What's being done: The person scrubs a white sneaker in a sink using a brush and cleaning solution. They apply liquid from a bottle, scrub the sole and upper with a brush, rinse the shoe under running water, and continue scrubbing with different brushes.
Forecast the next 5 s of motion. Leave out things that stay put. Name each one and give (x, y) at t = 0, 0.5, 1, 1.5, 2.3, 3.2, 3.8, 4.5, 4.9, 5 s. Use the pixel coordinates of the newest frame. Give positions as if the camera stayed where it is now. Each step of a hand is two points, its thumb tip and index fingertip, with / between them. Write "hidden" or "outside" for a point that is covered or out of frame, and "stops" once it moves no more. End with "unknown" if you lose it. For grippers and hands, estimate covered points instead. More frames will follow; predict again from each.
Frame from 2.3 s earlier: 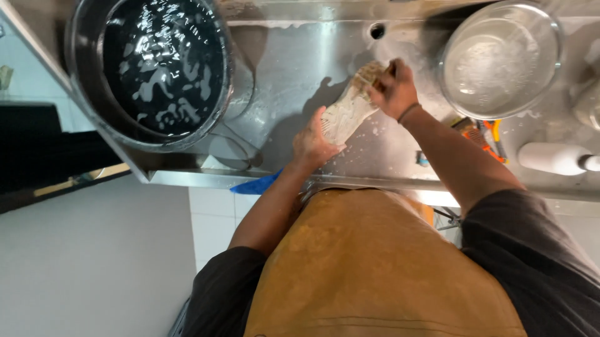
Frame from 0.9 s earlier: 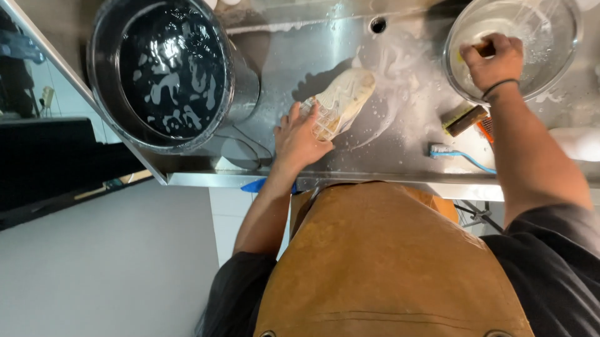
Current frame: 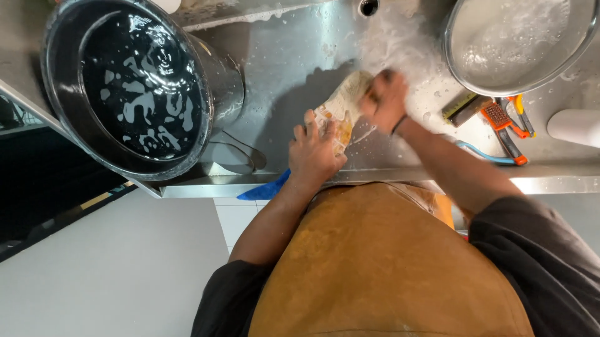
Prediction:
white sneaker: (340, 110) (338, 111) (340, 110) (340, 106) (337, 112) (333, 118) (333, 118) (341, 114) (340, 125) (336, 124)
wooden scrub brush with yellow bristles: (377, 89) (355, 107) (366, 86) (380, 69) (373, 93) (368, 92) (368, 96) (379, 68) (339, 104) (350, 87)
right hand: (354, 102)/(368, 90) (347, 110)/(355, 95) (351, 93)/(364, 81) (360, 90)/(373, 70) (347, 104)/(364, 93) (347, 107)/(362, 92) (349, 109)/(364, 95) (366, 75)/(380, 64) (339, 102)/(344, 82) (342, 106)/(344, 87)

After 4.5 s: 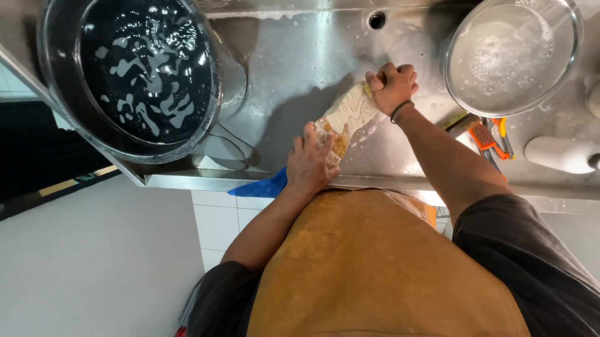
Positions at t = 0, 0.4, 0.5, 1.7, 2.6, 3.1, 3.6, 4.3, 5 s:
wooden scrub brush with yellow bristles: (380, 81) (340, 109) (352, 95) (362, 95) (399, 84) (389, 73) (360, 105) (391, 79) (395, 80)
left hand: (338, 170)/(329, 135) (338, 169)/(335, 136) (339, 170)/(335, 138) (332, 169)/(329, 134) (334, 169)/(325, 123) (336, 169)/(328, 125) (333, 168)/(325, 123) (339, 168)/(329, 122) (345, 164)/(333, 118)
right hand: (367, 85)/(381, 77) (340, 108)/(347, 89) (342, 112)/(346, 94) (347, 105)/(353, 97) (392, 92)/(394, 92) (369, 81)/(382, 77) (343, 120)/(358, 104) (368, 93)/(379, 86) (377, 84)/(395, 87)

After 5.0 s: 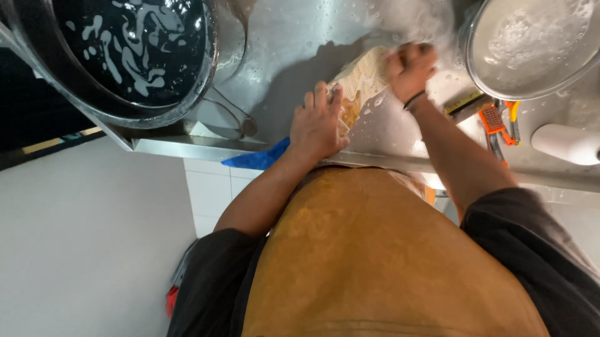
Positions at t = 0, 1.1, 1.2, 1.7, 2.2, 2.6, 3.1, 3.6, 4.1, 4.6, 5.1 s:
white sneaker: (356, 86) (348, 92) (346, 86) (341, 92) (362, 84) (358, 76) (361, 72) (369, 83) (361, 83) (358, 96) (352, 102)
wooden scrub brush with yellow bristles: (405, 58) (390, 67) (379, 65) (512, 51) (355, 97) (401, 55) (357, 92) (410, 65) (367, 86) (409, 58) (371, 75)
left hand: (346, 147)/(337, 96) (343, 144)/(329, 92) (344, 140)/(329, 86) (328, 134)/(294, 82) (352, 121)/(338, 71) (350, 119)/(340, 82) (301, 64)/(333, 61) (319, 67)/(348, 55) (357, 79)/(347, 55) (316, 103)/(313, 85) (316, 108)/(315, 88)
right hand: (386, 62)/(404, 66) (366, 78)/(375, 72) (363, 79)/(371, 74) (487, 52)/(505, 45) (370, 84)/(369, 80) (391, 53)/(396, 59) (359, 87)/(364, 80) (392, 56)/(401, 56) (390, 60)/(388, 63) (398, 44)/(403, 52) (373, 70)/(378, 56)

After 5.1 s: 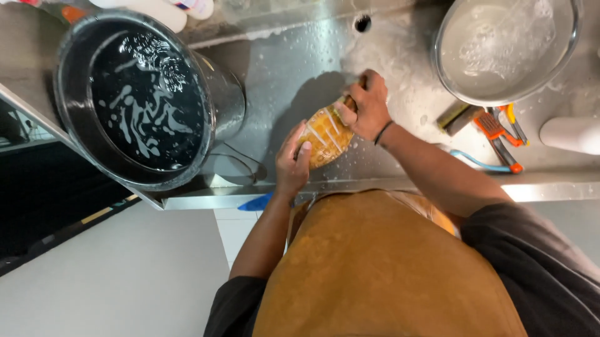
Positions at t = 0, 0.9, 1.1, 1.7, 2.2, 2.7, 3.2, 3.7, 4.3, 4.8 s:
white sneaker: (336, 126) (329, 106) (337, 101) (344, 103) (345, 109) (349, 105) (333, 117) (327, 108) (317, 108) (313, 107)
wooden scrub brush with yellow bristles: (352, 97) (372, 99) (367, 107) (370, 120) (380, 110) (384, 90) (488, 36) (369, 87) (362, 83) (341, 103)
left hand: (303, 139)/(300, 121) (344, 137)/(323, 98) (352, 138)/(335, 99) (370, 139)/(347, 93) (376, 143)/(348, 89) (366, 145)/(338, 91) (324, 158)/(324, 127) (323, 153)/(319, 126) (314, 151)/(309, 127) (311, 151)/(305, 127)
right hand: (352, 93)/(354, 80) (357, 95)/(364, 93) (367, 99)/(373, 95) (366, 102)/(376, 98) (368, 105)/(379, 100) (367, 98)/(375, 97) (458, 38)/(487, 24) (355, 93)/(363, 82) (343, 95)/(354, 84) (338, 102)/(338, 98)

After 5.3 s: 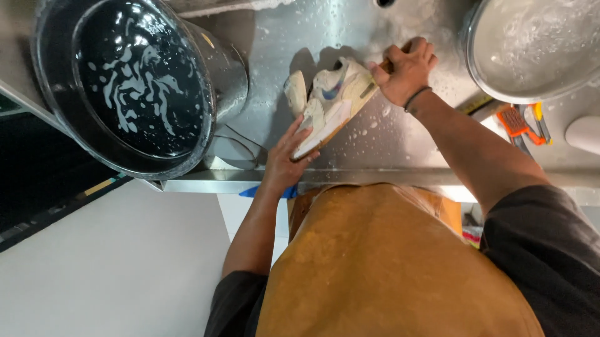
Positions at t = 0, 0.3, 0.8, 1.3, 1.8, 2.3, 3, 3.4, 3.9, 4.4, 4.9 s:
white sneaker: (333, 105) (332, 110) (352, 92) (345, 93) (353, 90) (352, 89) (353, 98) (350, 98) (351, 99) (355, 96) (355, 94)
wooden scrub brush with yellow bristles: (394, 60) (409, 54) (431, 58) (377, 67) (352, 122) (368, 121) (424, 83) (505, 24) (397, 76) (408, 73) (512, 31)
left hand: (315, 153)/(310, 131) (311, 156)/(305, 137) (330, 141)/(328, 102) (327, 142)/(332, 104) (327, 142)/(332, 102) (327, 143)/(329, 98) (326, 146)/(327, 104) (347, 133)/(331, 86) (346, 131)/(333, 87) (345, 131)/(333, 85) (374, 121)/(349, 66)
right hand: (369, 72)/(377, 66) (393, 55)/(410, 51) (410, 75)/(433, 75) (371, 92)/(374, 77) (353, 134)/(352, 117) (383, 100)/(376, 93) (414, 108)/(424, 73) (478, 25)/(503, 7) (377, 84)/(386, 70) (393, 75)/(402, 67) (482, 41)/(492, 26)

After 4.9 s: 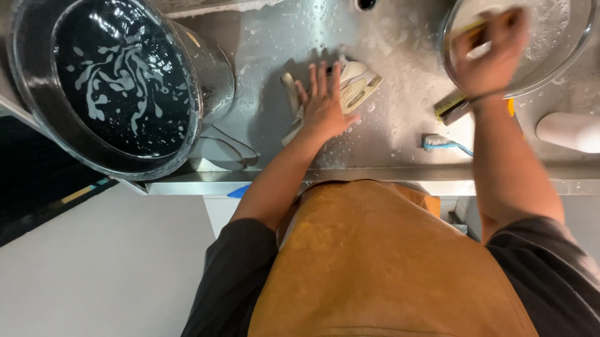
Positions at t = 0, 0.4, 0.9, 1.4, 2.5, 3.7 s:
white sneaker: (339, 92) (330, 90) (329, 91) (328, 91) (327, 114) (366, 127)
wooden scrub brush with yellow bristles: (483, 31) (359, 69) (359, 73) (365, 69) (374, 110) (483, 46)
left hand: (359, 118)/(333, 65) (359, 110)/(333, 58) (361, 109)/(333, 57) (361, 108)/(336, 55) (350, 142)/(339, 106) (380, 158)/(364, 131)
right hand: (456, 40)/(465, 26) (357, 65)/(360, 58) (357, 54)/(363, 52) (360, 56)/(368, 44) (362, 115)/(371, 104) (465, 46)/(479, 41)

